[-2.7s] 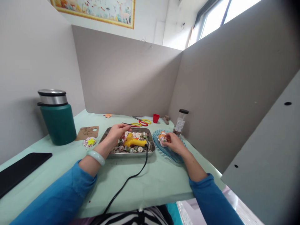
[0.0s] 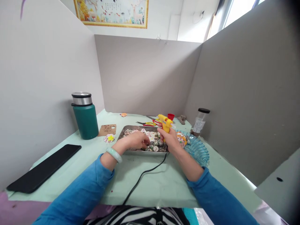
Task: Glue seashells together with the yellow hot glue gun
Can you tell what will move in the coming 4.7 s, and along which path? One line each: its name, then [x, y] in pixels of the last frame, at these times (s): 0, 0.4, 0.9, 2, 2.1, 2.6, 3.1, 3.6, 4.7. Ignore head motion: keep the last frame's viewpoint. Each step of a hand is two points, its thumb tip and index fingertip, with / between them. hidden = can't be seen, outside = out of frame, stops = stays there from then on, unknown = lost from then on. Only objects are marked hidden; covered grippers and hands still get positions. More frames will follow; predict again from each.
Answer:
yellow hot glue gun: [165, 122] [167, 122] [166, 122] [164, 121] [165, 121] [164, 122] [160, 124] stops
right hand: [158, 129]/[159, 126] [159, 128]/[159, 125] [159, 129]/[159, 126] [156, 130]/[157, 125] [156, 130]/[157, 124] [156, 129]/[156, 125] [155, 132]/[155, 132] stops

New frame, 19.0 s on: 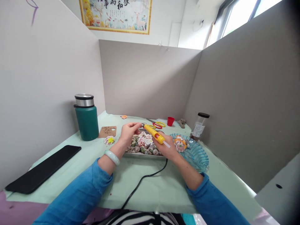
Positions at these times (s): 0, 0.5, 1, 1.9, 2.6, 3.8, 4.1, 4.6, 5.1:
yellow hot glue gun: [154, 134] [155, 133] [156, 133] [155, 133] [156, 132] [154, 133] [149, 144] stops
tiny dark seashell: [142, 124] [142, 124] [141, 124] [142, 124] [142, 124] [136, 123] [134, 123] stops
left hand: [142, 124]/[142, 125] [142, 124]/[141, 125] [142, 123]/[141, 124] [143, 124]/[141, 124] [143, 124]/[141, 124] [137, 122]/[135, 122] [134, 122]/[132, 123] [131, 121]/[130, 122] [132, 120]/[131, 121]
right hand: [154, 139]/[155, 139] [155, 138]/[156, 140] [155, 137]/[156, 140] [155, 138]/[155, 139] [155, 137]/[156, 139] [154, 139]/[155, 139] [150, 146]/[155, 143] [137, 139]/[133, 137] [137, 133]/[136, 129]

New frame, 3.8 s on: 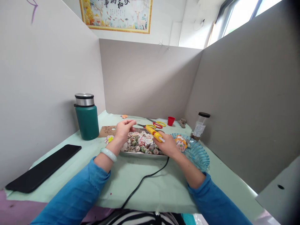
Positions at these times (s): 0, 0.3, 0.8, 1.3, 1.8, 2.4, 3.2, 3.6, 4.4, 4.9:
yellow hot glue gun: [154, 133] [150, 143] stops
tiny dark seashell: [137, 122] [134, 123] [132, 122] [133, 121] [143, 125] [145, 126] [145, 127] [146, 127] [147, 127] hidden
round green and white seashell: hidden hidden hidden [137, 129] [147, 129] [149, 128] [148, 129] [149, 127] stops
left hand: [137, 122]/[136, 122] [134, 121]/[133, 122] [132, 120]/[130, 122] [132, 119]/[131, 120] [143, 125]/[142, 125] [146, 126]/[145, 127] [147, 128]/[145, 128] [146, 128]/[145, 127] [146, 129]/[148, 129] [148, 130]/[148, 126]
right hand: [154, 139]/[155, 139] [150, 146]/[155, 143] [137, 139]/[133, 137] [138, 132]/[136, 129] [148, 130]/[148, 127] [148, 131]/[146, 127] [148, 133]/[148, 128] [150, 131]/[150, 126] stops

